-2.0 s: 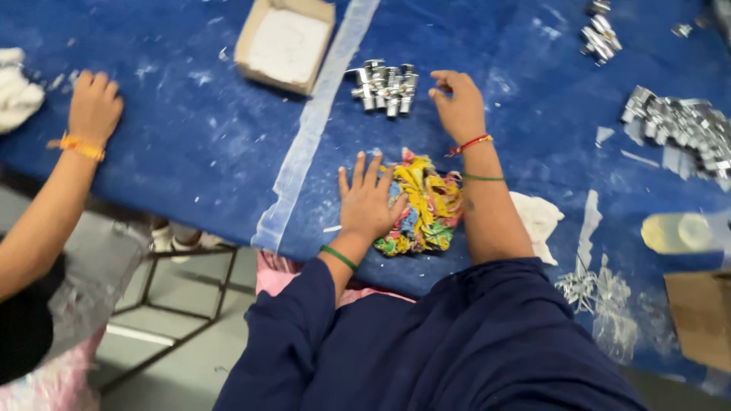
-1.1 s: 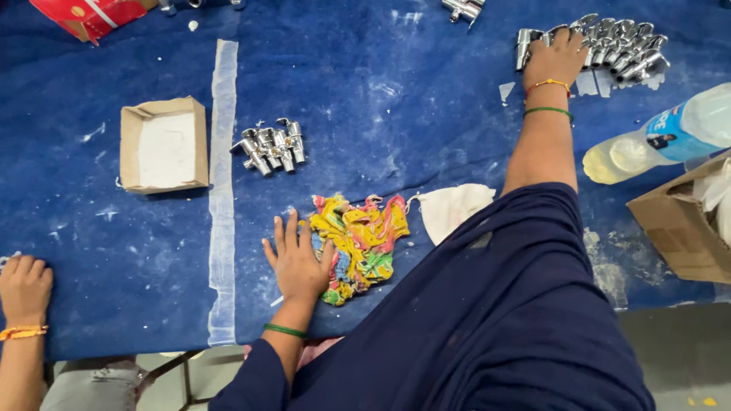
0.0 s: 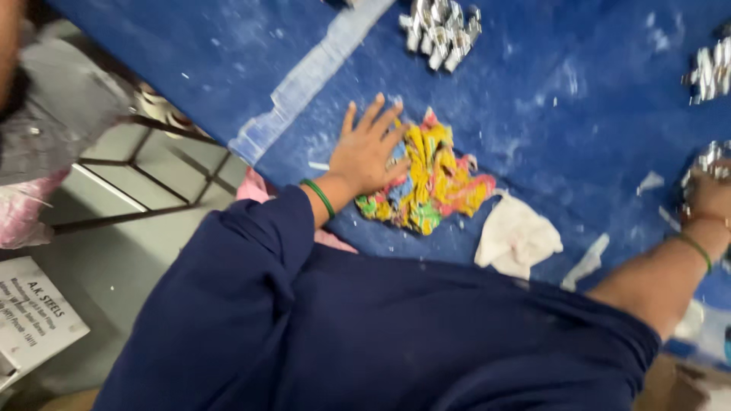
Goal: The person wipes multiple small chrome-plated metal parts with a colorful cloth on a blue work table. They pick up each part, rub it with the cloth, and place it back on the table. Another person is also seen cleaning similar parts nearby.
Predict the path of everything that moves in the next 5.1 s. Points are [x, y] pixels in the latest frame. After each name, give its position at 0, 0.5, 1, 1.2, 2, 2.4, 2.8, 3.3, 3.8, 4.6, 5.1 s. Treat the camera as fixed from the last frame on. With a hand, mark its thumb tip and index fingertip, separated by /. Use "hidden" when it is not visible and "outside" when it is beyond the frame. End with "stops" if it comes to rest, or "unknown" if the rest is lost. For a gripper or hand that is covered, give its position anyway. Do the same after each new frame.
bunch of chrome valves: [708, 169] [667, 133] [532, 56] [476, 30] [494, 40] [519, 59] stops
chrome angle valve: hidden hidden hidden hidden hidden outside outside [583, 136] [578, 110] [583, 162] [575, 138]
chrome angle valve: hidden hidden hidden hidden hidden hidden hidden [590, 153] [579, 148] [645, 150] [697, 152]
left hand: [407, 161]/[407, 123] [402, 162]/[401, 124] [394, 159]/[390, 121] [392, 157]/[390, 118] [412, 150]/[412, 108] [417, 156]/[420, 115] [418, 157]/[423, 116] [421, 153]/[424, 112] [417, 158]/[419, 117] stops
right hand: [691, 164]/[710, 153] [660, 138]/[674, 125] [540, 55]/[551, 41] [485, 35]/[495, 23] [522, 59]/[527, 43] [716, 64]/outside [706, 72]/outside [587, 156]/[611, 120] [581, 111]/[592, 108] [577, 170]/[613, 165] [605, 134]/[605, 128]

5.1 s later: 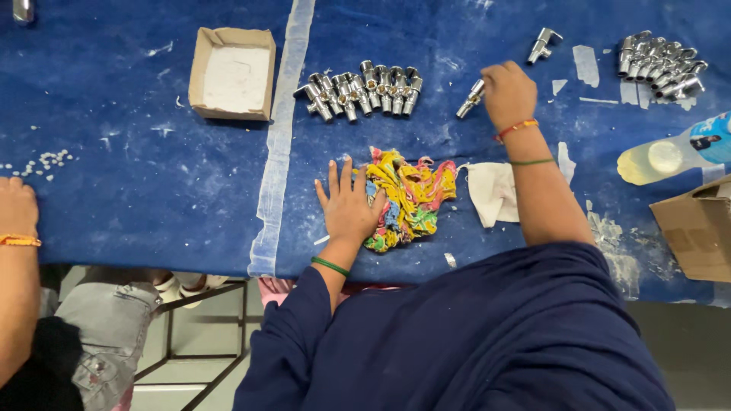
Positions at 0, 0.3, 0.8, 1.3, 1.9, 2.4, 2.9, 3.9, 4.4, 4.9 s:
chrome angle valve: [472, 98] [429, 101] [419, 89] stops
chrome angle valve: [544, 45] [544, 45] [524, 53] [509, 59] [431, 95] stops
bunch of chrome valves: [646, 57] [646, 57] hidden hidden hidden [630, 41] [579, 60] [464, 104] [456, 108] [464, 109]
left hand: [382, 193]/[363, 167] [378, 195]/[360, 168] [372, 199]/[348, 176] [373, 199]/[353, 173] [369, 195]/[346, 170] [358, 201]/[335, 177] [362, 200]/[339, 173] [375, 189]/[357, 163] [371, 190]/[352, 165] [367, 192]/[344, 169]
right hand: [489, 80]/[486, 77] [437, 77]/[433, 77] unknown

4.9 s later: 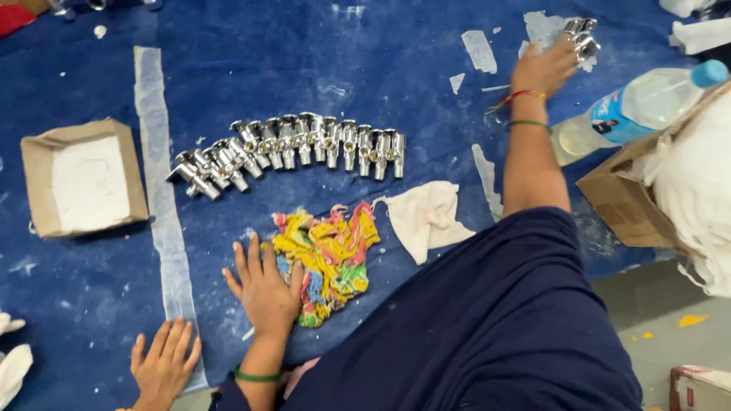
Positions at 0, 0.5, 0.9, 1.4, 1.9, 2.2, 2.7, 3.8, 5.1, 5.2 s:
small bunch of chrome valves: [579, 39] [583, 52] [526, 83] [461, 131] [423, 156] [406, 163] hidden hidden hidden hidden
chrome angle valve: hidden hidden [472, 54] [472, 54] [472, 54] [472, 54] [472, 54] [472, 54] [460, 63] [447, 82]
bunch of four chrome valves: hidden hidden hidden hidden hidden [411, 146] [409, 137] [64, 297] [52, 283] [52, 283]
left hand: [299, 264]/[269, 244] [303, 266]/[276, 243] [306, 257]/[279, 237] [308, 260]/[282, 237] [309, 259]/[282, 237] [309, 258]/[283, 236] [286, 285]/[267, 265] [212, 331]/[221, 321] [285, 298]/[277, 279] [285, 297]/[277, 278]
right hand: [536, 42]/[570, 33] [569, 58]/[589, 57] [515, 82]/[530, 81] [454, 131]/[468, 124] [428, 162]/[424, 143] [385, 181]/[390, 157] [390, 159]/[406, 150] [12, 354]/[19, 327] [458, 65]/[472, 59] [446, 87]/[457, 81]

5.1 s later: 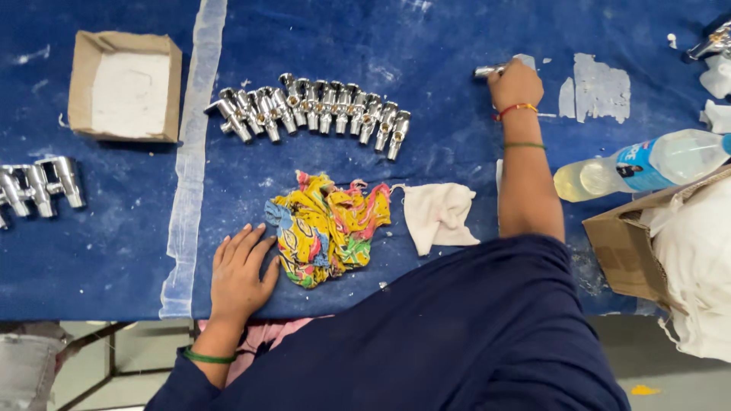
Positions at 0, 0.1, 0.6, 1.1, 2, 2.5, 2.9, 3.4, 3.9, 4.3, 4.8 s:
chrome angle valve: [491, 72] [476, 86] [390, 135] hidden hidden hidden hidden hidden hidden hidden hidden
bunch of three chrome valves: hidden hidden [380, 127] [364, 114] [327, 130] [76, 188] [101, 209] stops
chrome tap handle: hidden hidden hidden hidden hidden hidden hidden [499, 103] [499, 103] [485, 90] [307, 289]
left hand: [275, 258]/[271, 237] [275, 257]/[271, 236] [271, 258]/[265, 238] [268, 269]/[261, 250] [270, 268]/[261, 250] [273, 272]/[259, 245] [275, 272]/[263, 251] [278, 261]/[270, 248] [226, 215]/[228, 205] [268, 228]/[267, 221] [328, 294]/[317, 256]
right hand: [490, 72]/[504, 70] [475, 90]/[486, 87] [384, 121]/[390, 114] [358, 124]/[368, 116] [301, 144]/[323, 143] [36, 210]/[55, 193] [3, 224]/[14, 213] [412, 303]/[411, 304] [426, 264]/[428, 261] [465, 112]/[472, 95] [319, 261]/[318, 255]

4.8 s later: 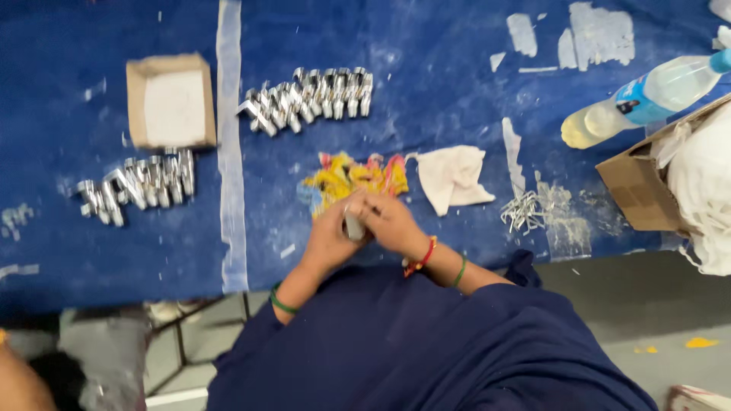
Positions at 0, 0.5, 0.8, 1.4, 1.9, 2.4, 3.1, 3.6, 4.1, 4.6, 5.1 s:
colorful yellow patterned cloth: [354, 183] [362, 191] [359, 193] [341, 214] [333, 214] [337, 222] [334, 220] [335, 227] [335, 217] [350, 200] [386, 208]
chrome tap handle: [354, 223] [277, 243] [307, 238] [320, 254] [330, 266] [333, 265] [317, 240] [382, 268] [386, 264] [370, 279] [319, 264]
left hand: [373, 232]/[359, 199] [277, 227]/[285, 202] [284, 222]/[300, 193] [329, 224]/[347, 199] [289, 252]/[335, 206] [289, 249]/[337, 206] [342, 227]/[344, 221] [399, 264]/[399, 255] [396, 263]/[395, 253] [401, 273]/[397, 251] [302, 264]/[358, 234]
right hand: [361, 203]/[360, 200] [384, 169]/[387, 169] [371, 206]/[356, 205] [357, 224]/[348, 215] [355, 249]/[343, 245] [352, 256]/[337, 253] [361, 244]/[346, 228] [358, 248]/[342, 252] [343, 264]/[314, 262] [369, 168]/[356, 174] [434, 151]/[407, 162]

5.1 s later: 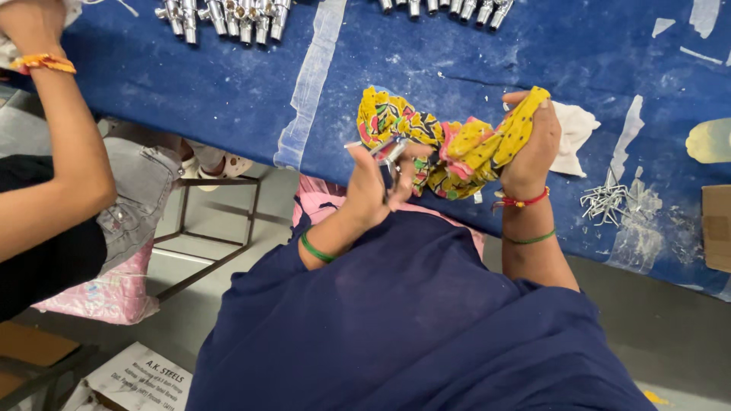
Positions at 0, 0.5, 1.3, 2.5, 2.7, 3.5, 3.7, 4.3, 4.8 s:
colorful yellow patterned cloth: [455, 146] [435, 151] [397, 142] [392, 147] [400, 149] [397, 158] [405, 161] [401, 161] [397, 165]
chrome tap handle: [391, 158] [388, 152] [395, 189] [375, 190] [382, 193] [424, 142] [404, 148] [284, 109] [279, 106]
left hand: [362, 155]/[425, 154] [369, 150]/[386, 128] [366, 169]/[382, 140] [349, 203]/[386, 154] [346, 182]/[391, 156] [398, 168]/[398, 148] [382, 157]/[380, 142] [281, 105]/[264, 80] [354, 20]/outside
right hand: [548, 103]/[508, 105] [502, 136]/[472, 126] [402, 172]/[382, 171] [388, 205]/[379, 183] [405, 195]/[385, 204] [426, 162]/[401, 160] [422, 156]/[403, 166] [441, 139]/[419, 148] [438, 145]/[418, 154]

